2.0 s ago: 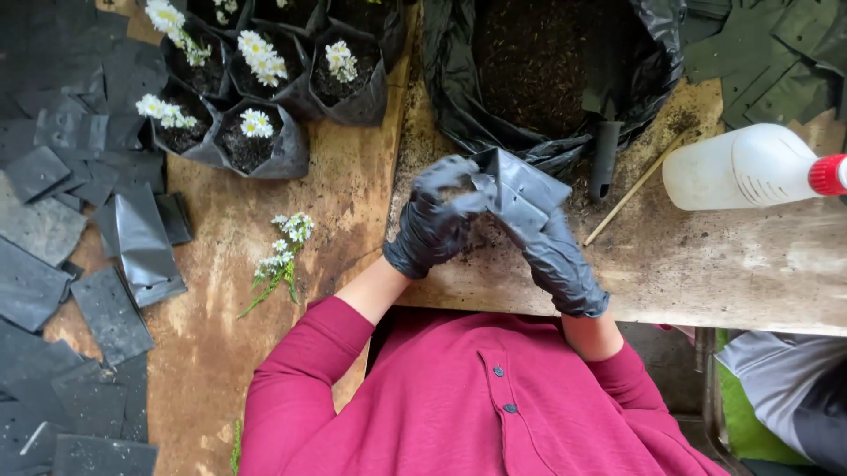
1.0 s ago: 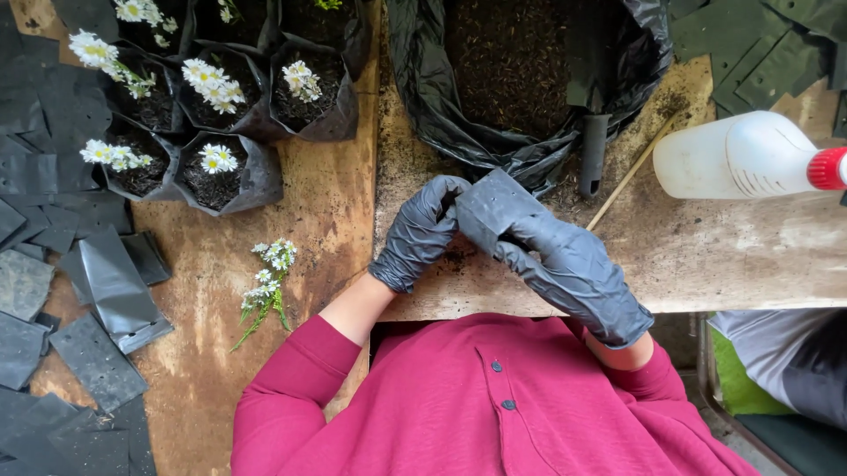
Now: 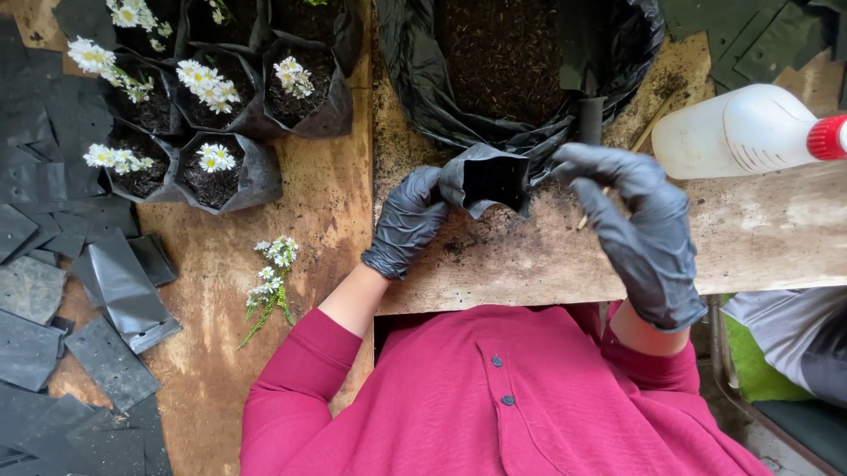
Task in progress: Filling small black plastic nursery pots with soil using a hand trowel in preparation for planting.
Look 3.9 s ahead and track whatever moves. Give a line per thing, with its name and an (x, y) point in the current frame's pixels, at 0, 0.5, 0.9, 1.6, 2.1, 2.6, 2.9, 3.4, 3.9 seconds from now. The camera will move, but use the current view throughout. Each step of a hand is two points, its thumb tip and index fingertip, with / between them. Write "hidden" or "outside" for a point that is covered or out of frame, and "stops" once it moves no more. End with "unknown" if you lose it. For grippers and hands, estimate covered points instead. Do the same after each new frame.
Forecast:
small black plastic nursery pot: (487, 181) (498, 177) (492, 172) (509, 186) (468, 141) (452, 130) (450, 137) (453, 132) (493, 185)
hand trowel with black handle: (589, 90) (610, 69) (644, 123) (603, 106) (603, 85) (617, 142) (599, 162) (505, 178) (569, 217)
left hand: (454, 196)/(451, 187) (469, 194)/(461, 192) (465, 197)/(463, 183) (475, 202)/(469, 192) (450, 171)/(444, 175) (426, 163)/(420, 185) (433, 165)/(423, 181) (435, 174)/(430, 162) (478, 210)/(447, 157)
right hand: (558, 186)/(554, 144) (594, 155)/(599, 98) (661, 143)/(666, 148) (611, 109)/(621, 103) (631, 106)/(636, 88) (678, 163)/(657, 144) (659, 171)/(632, 165) (509, 186)/(499, 161) (574, 211)/(574, 221)

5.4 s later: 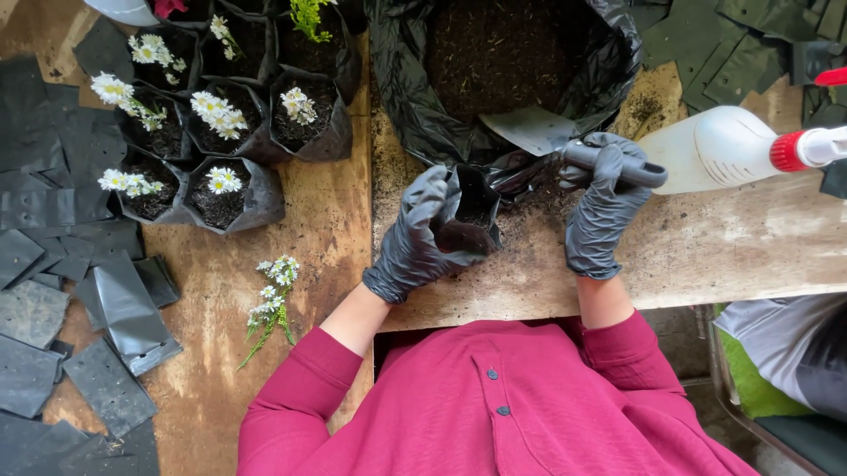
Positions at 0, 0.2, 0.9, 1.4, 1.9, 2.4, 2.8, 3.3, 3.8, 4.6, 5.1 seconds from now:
small black plastic nursery pot: (468, 213) (471, 220) (466, 192) (466, 192) (460, 194) (470, 201) (469, 199) (463, 194) (466, 202) (459, 211) (454, 203)
hand trowel with black handle: (564, 145) (558, 139) (575, 122) (602, 191) (577, 217) (537, 220) (566, 111) (557, 125) stops
thin wooden stick: (579, 232) (579, 232) (579, 232) (579, 232) (579, 232) (579, 232) (579, 232) (579, 232) (606, 227) (487, 193) (508, 200)
left hand: (488, 239)/(450, 183) (493, 228)/(431, 157) (480, 230)/(465, 183) (448, 225)/(457, 214) (456, 222)/(444, 215) (451, 237)/(425, 228) (458, 246)/(465, 235) (454, 216)/(454, 208) (445, 238)/(460, 232) (448, 239)/(455, 232) (447, 235)/(449, 231)
right hand: (614, 137)/(600, 140) (594, 138)/(584, 136) (603, 131)/(608, 125) (665, 214)/(663, 203) (634, 226)/(624, 217) (588, 241)/(560, 226) (599, 143)/(615, 114) (605, 238)/(580, 227) (729, 251)/(735, 252) (487, 203)/(479, 202) (497, 200)/(489, 203)

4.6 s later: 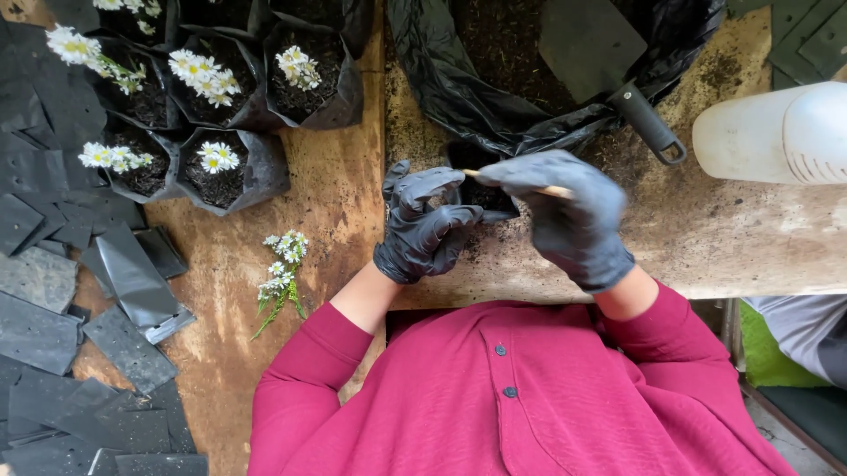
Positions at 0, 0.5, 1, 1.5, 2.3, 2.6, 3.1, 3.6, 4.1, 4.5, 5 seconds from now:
small black plastic nursery pot: (484, 190) (479, 181) (486, 184) (481, 199) (552, 231) (551, 229) (520, 222) (509, 205) (510, 200) (509, 200) (519, 217)
thin wooden stick: (523, 184) (549, 198) (521, 192) (550, 207) (645, 238) (613, 239) (585, 273) (557, 238) (586, 240) (569, 244) (587, 254)
left hand: (470, 221)/(478, 213) (469, 218)/(471, 212) (473, 217)/(476, 207) (457, 215)/(469, 188) (480, 205)/(512, 189) (504, 236)/(519, 240) (487, 225)/(501, 228) (496, 231)/(489, 216) (480, 209)/(480, 193) (470, 211)/(492, 206) (475, 214)/(483, 204)
right hand: (519, 188)/(510, 188) (532, 185)/(523, 191) (513, 176)/(505, 183) (535, 191)/(517, 193) (683, 231)/(646, 225) (663, 229)/(643, 214) (594, 274)/(586, 278) (552, 232)/(543, 249) (601, 240)/(591, 245) (599, 250)/(589, 232) (590, 245)/(584, 235)

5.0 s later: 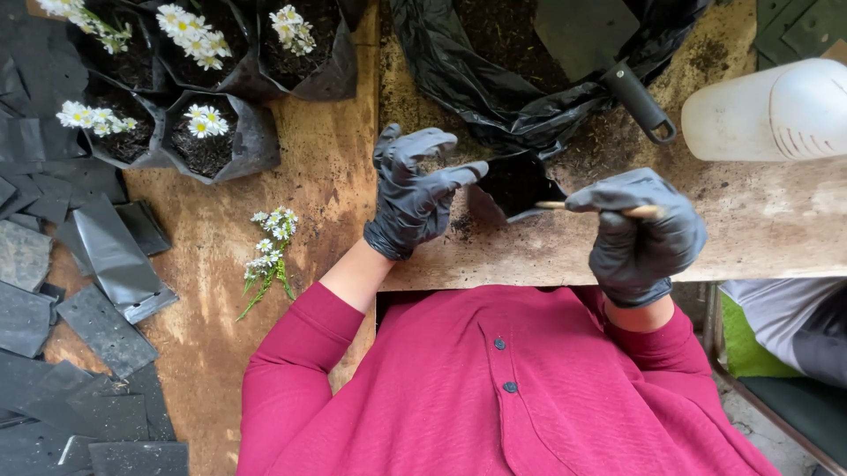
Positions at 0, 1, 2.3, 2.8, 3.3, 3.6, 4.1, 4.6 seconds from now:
small black plastic nursery pot: (516, 188) (514, 222) (484, 178) (481, 183) (481, 183) (481, 183) (492, 185) (496, 166)
hand trowel with black handle: (607, 63) (607, 63) (607, 63) (607, 63) (607, 63) (607, 63) (607, 63) (641, 114)
thin wooden stick: (589, 208) (581, 208) (516, 165) (549, 188) (606, 233) (683, 218) (629, 181) (629, 181)
left hand: (473, 185)/(480, 175) (476, 228)/(491, 216) (491, 215)/(485, 208) (444, 204)/(463, 174) (433, 157)/(453, 120) (437, 174)/(465, 119) (461, 205)/(484, 127) (493, 191)/(478, 125)
right hand: (589, 209)/(581, 203) (566, 206)/(561, 206) (502, 155)/(512, 149) (528, 190)/(523, 188) (668, 248)/(620, 228) (698, 267)/(667, 260) (654, 131)/(645, 106) (674, 166)/(675, 110)

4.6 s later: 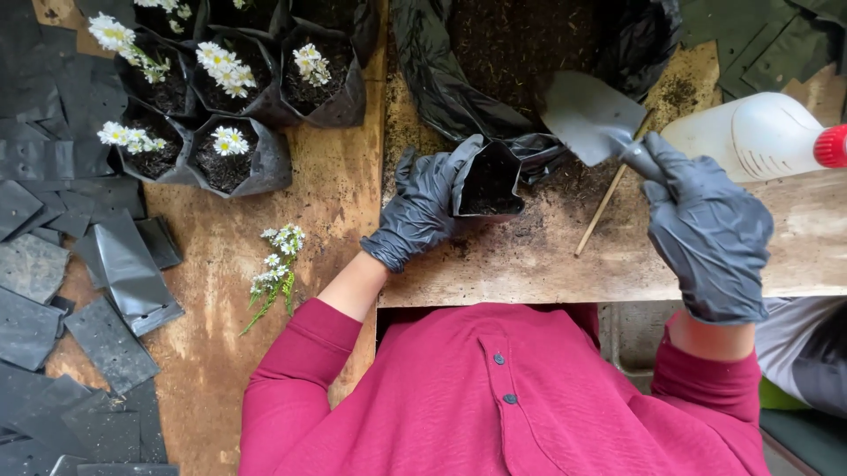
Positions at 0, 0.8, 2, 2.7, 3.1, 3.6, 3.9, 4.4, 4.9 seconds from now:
hand trowel with black handle: (617, 140) (573, 104) (608, 196) (638, 170) (592, 112) (566, 95) (577, 93) (621, 176) (597, 217)
left hand: (487, 206)/(472, 149) (501, 226)/(468, 128) (464, 213)/(479, 207) (456, 221)/(476, 219) (458, 221)/(482, 213) (461, 169)/(448, 142) (467, 184)/(453, 157) (443, 185)/(472, 175) (445, 191)/(474, 183)
right hand: (650, 187)/(647, 138) (622, 116)/(618, 105) (705, 207)/(686, 198) (750, 203)/(755, 206) (671, 97)/(650, 105) (632, 102)/(614, 95) (646, 112)/(632, 102) (726, 193)/(698, 183) (670, 289)/(661, 243)

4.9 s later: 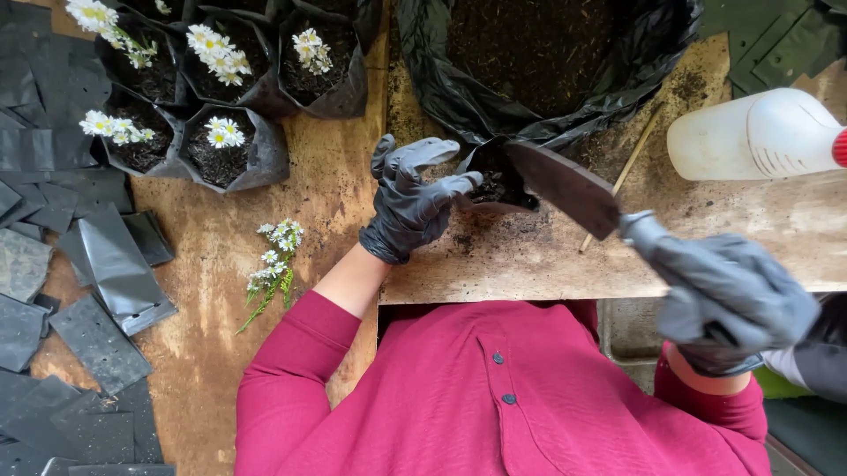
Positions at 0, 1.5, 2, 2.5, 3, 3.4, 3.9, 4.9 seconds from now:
hand trowel with black handle: (614, 218) (588, 84) (636, 159) (606, 219) (644, 108) (602, 111) (570, 91) (628, 196)
left hand: (448, 186)/(478, 178) (470, 192)/(474, 192) (456, 195)/(480, 184) (452, 193)/(481, 180) (498, 230)/(473, 126) (496, 220)/(478, 132) (501, 194)/(495, 132) (474, 215)/(493, 209)
right hand: (679, 289)/(671, 242) (653, 101)/(636, 89) (728, 180)/(697, 168) (686, 247)/(655, 239) (712, 146)/(701, 134) (680, 113)/(665, 116) (640, 101)/(627, 96) (724, 221)/(695, 203)

